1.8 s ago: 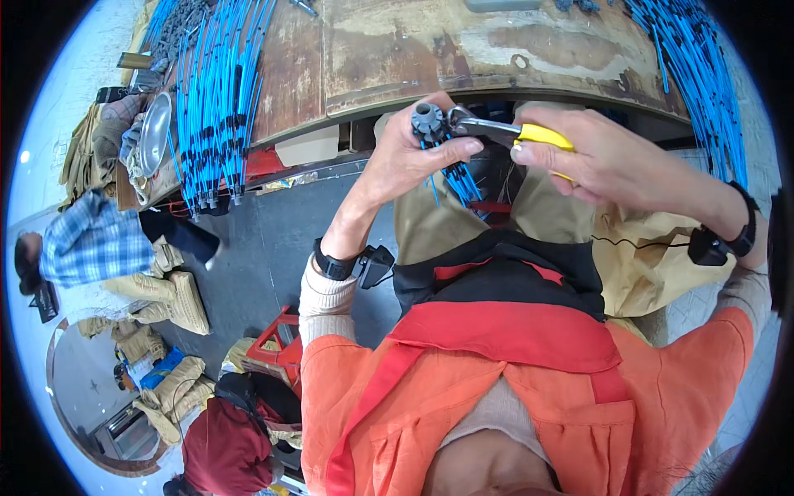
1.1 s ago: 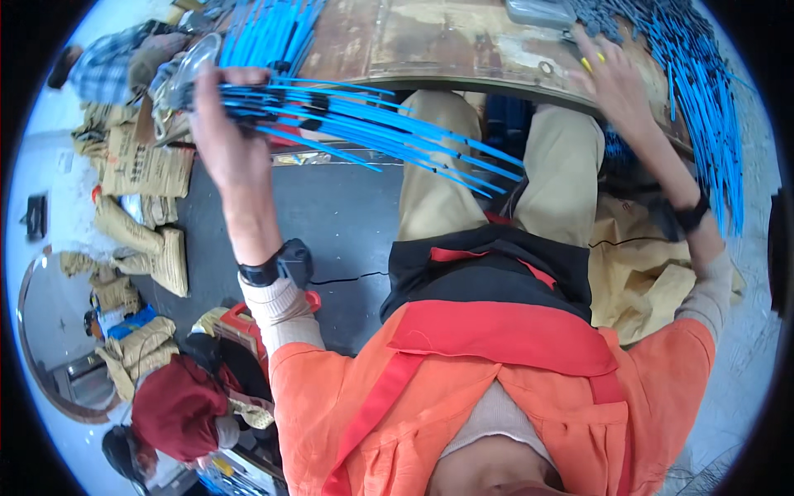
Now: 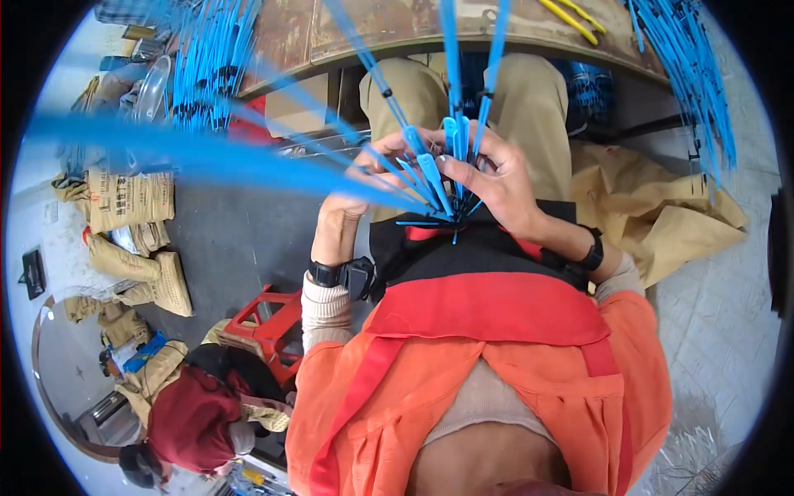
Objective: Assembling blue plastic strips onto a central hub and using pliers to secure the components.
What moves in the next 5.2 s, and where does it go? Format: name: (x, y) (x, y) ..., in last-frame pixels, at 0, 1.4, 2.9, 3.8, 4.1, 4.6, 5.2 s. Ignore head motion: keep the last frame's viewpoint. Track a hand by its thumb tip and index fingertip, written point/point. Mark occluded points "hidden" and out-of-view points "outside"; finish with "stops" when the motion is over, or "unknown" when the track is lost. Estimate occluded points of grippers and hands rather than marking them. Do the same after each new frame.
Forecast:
blue umbrella rib frame: (437, 161) (455, 139) (445, 81) (467, 147) (474, 147) (470, 150) (459, 173)
gray notched plastic hub: hidden hidden hidden (474, 135) (484, 149) (488, 148) (481, 157)
left hand: (422, 169)/(432, 146) (414, 128)/(424, 138) (440, 125)/(446, 123) (470, 173)/(468, 152) (471, 181)/(469, 162) (469, 181)/(466, 155) (468, 192)/(451, 167)
right hand: (443, 161)/(437, 145) (473, 142)/(462, 137) outside (478, 121)/(477, 127) (481, 125)/(474, 140) (485, 126)/(475, 131) (484, 150)/(479, 147)

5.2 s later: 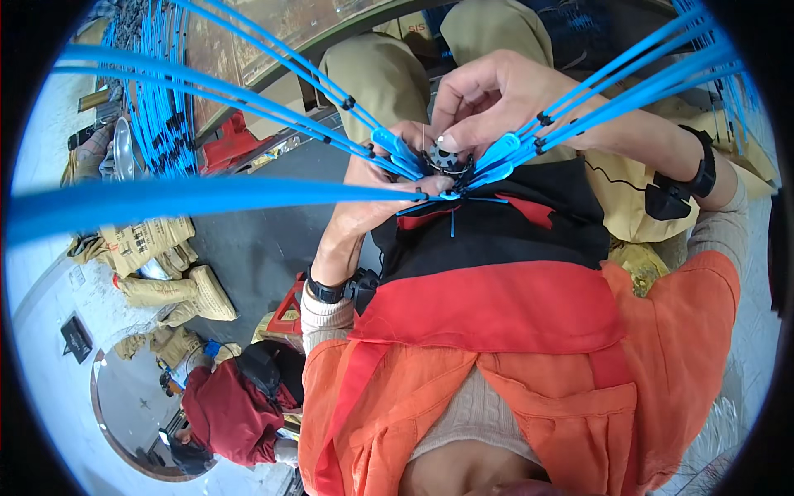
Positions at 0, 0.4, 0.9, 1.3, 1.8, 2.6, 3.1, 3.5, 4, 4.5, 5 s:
blue umbrella rib frame: (434, 167) (441, 168) (404, 155) (404, 187) (402, 168) (394, 168) (392, 158) (399, 121) (413, 98) (442, 84) (443, 132)
gray notched plastic hub: (448, 154) (446, 152) (412, 161) (400, 185) (405, 170) (397, 167) (396, 163) (396, 123) (414, 114) (438, 93) (433, 149)
left hand: (447, 188)/(424, 161) (445, 180)/(428, 148) (421, 188)/(405, 156) (373, 198)/(380, 182) (381, 175)/(384, 158) (376, 171)/(375, 162) (384, 167)/(381, 156) (378, 176)/(362, 147) (422, 139)/(389, 106) (449, 116)/(426, 103) (445, 175)/(426, 143)
right hand: (449, 146)/(445, 140) (449, 132)/(437, 133) (421, 184)/(415, 143) (410, 212)/(405, 165) (415, 190)/(409, 146) (406, 189)/(397, 152) (406, 169)/(390, 141) (400, 139)/(398, 110) (427, 127)/(419, 87) (533, 56)/(466, 50) (457, 164)/(450, 161)

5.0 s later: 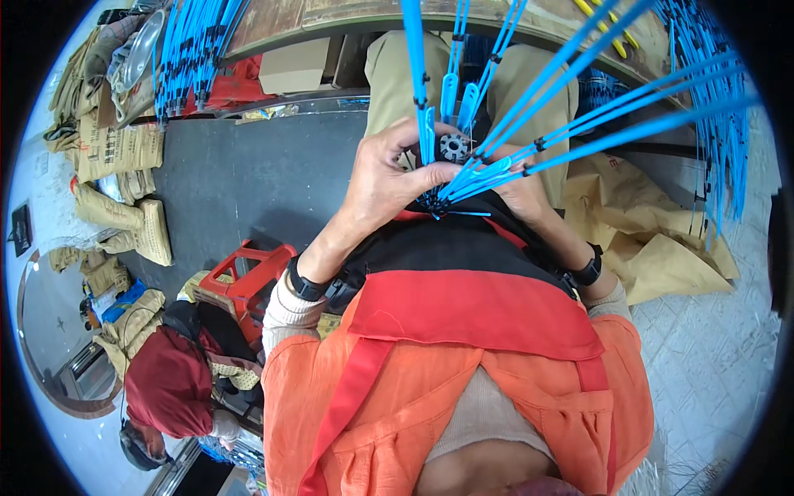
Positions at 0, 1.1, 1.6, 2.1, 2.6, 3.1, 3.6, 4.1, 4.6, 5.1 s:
blue umbrella rib frame: (469, 136) (418, 53) (441, 133) (441, 152) (423, 122) (414, 116) (403, 113) (395, 118) (399, 130) (412, 90)
yellow-handled pliers: (605, 24) (617, 39) (511, 188) (501, 195) (492, 158) (481, 144) (470, 150) (461, 168) (454, 180) (462, 144)
gray notched plastic hub: (454, 148) (424, 91) (419, 155) (430, 169) (414, 139) (403, 131) (400, 127) (393, 135) (393, 148) (403, 135)
left hand: (460, 172)/(452, 139) (446, 89)/(438, 88) (454, 177)/(462, 146) (454, 193)/(467, 161) (447, 180)/(455, 129) (437, 165)/(444, 127) (424, 155)/(440, 115) (418, 163)/(426, 125) (422, 177)/(405, 159) (427, 160)/(423, 135)
right hand: (468, 169)/(461, 165) (608, 40)/(602, 36) (523, 203)/(506, 173) (514, 205)/(503, 170) (506, 183)/(510, 142) (504, 171)/(507, 131) (487, 179)/(488, 145) (460, 192)/(476, 204) (459, 185)/(481, 214) (468, 172)/(501, 153)

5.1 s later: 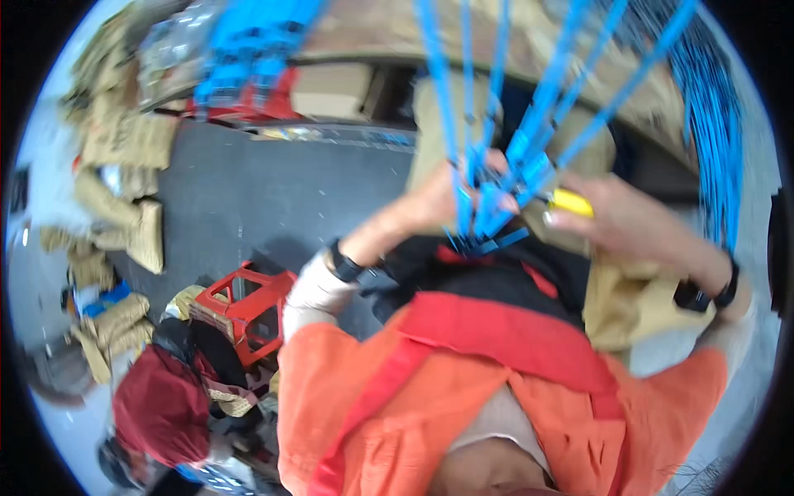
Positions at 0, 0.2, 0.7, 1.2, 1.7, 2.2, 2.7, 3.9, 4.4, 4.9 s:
blue umbrella rib frame: (506, 143) (411, 130) (227, 27) (247, 27) hidden hidden hidden hidden hidden hidden
yellow-handled pliers: (561, 200) (546, 163) (548, 133) (511, 141) (522, 135) (672, 130) (677, 135) stops
bunch of blue ribs with black tips: hidden hidden hidden hidden hidden hidden hidden (601, 37) (622, 62) (598, 71)
left hand: (512, 208)/(507, 184) (448, 159)/(440, 144) outside outside outside (619, 182)/(627, 181) (627, 152)/(631, 152) (586, 7)/(592, 3) (633, 22)/(624, 8) outside
right hand: (557, 223)/(574, 209) (551, 172)/(552, 184) (548, 137)/(543, 155) (512, 159)/(515, 170) (533, 137)/(516, 158) (656, 140)/(668, 129) (688, 64)/(692, 69) (712, 89)/(713, 89) (672, 52)/(677, 49) (689, 73)/(693, 79)

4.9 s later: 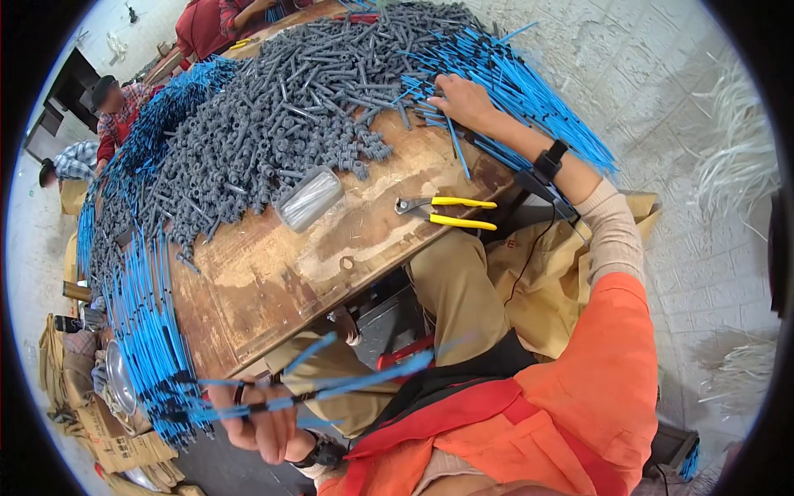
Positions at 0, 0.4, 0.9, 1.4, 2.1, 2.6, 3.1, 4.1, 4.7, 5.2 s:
bunch of blue ribs with black tips: (298, 397) (300, 264) (308, 331) (303, 272) (303, 333) (277, 321) (299, 295) (295, 345) (270, 398) (299, 400)
left hand: (231, 406)/(230, 394) (274, 233)/(271, 214) (236, 343)/(230, 326) (240, 255)/(237, 230) (225, 339)/(214, 300) (242, 315)/(240, 290) (278, 260)/(273, 226) (215, 369)/(231, 378) (228, 393)/(205, 342) (236, 411)/(222, 375)
right hand: (427, 97)/(436, 93) (402, 74)/(401, 70) (379, 190)/(373, 177) (426, 84)/(431, 80) (303, 309)/(308, 298) (468, 98)/(474, 98) (400, 114)/(394, 107) (465, 89)/(474, 96) (357, 394)/(349, 379) (450, 122)/(451, 109)

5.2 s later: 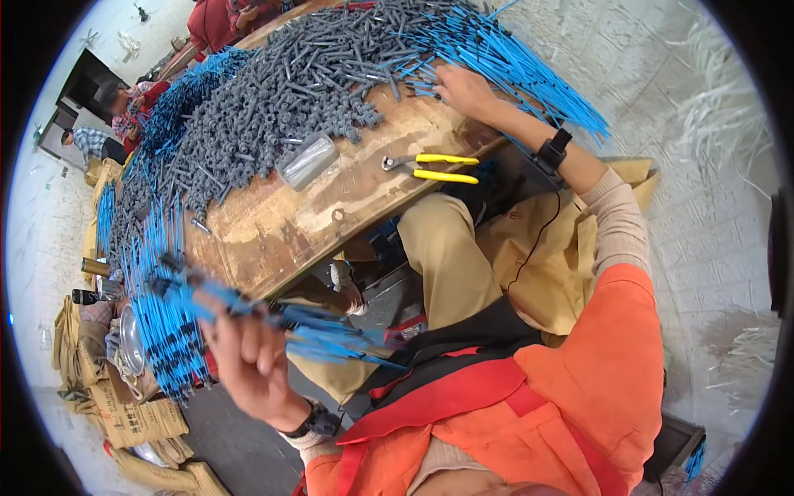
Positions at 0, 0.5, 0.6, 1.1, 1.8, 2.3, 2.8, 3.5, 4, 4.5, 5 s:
bunch of blue ribs with black tips: (267, 316) (289, 211) (292, 227) (249, 271) (339, 307) (330, 250) (373, 315) (374, 324) stops
thin metal wire: hidden hidden hidden hidden hidden hidden (357, 293) (362, 309) stops
left hand: (210, 319)/(204, 285) (261, 185)/(266, 169) (261, 203)/(263, 185) (245, 247)/(231, 217) (351, 295)/(340, 276) (343, 249)/(348, 235) (380, 312)/(391, 303) (381, 321)/(392, 312) stops
right hand: (436, 91)/(436, 79) (446, 59)/(443, 56) (440, 53)/(438, 50) (290, 216)/(293, 202) (339, 223)/(346, 217) (304, 152)/(320, 146) (390, 294)/(366, 287) (405, 309)/(371, 304) (402, 309)/(373, 304) (402, 305)/(374, 301) (395, 300)/(369, 300)

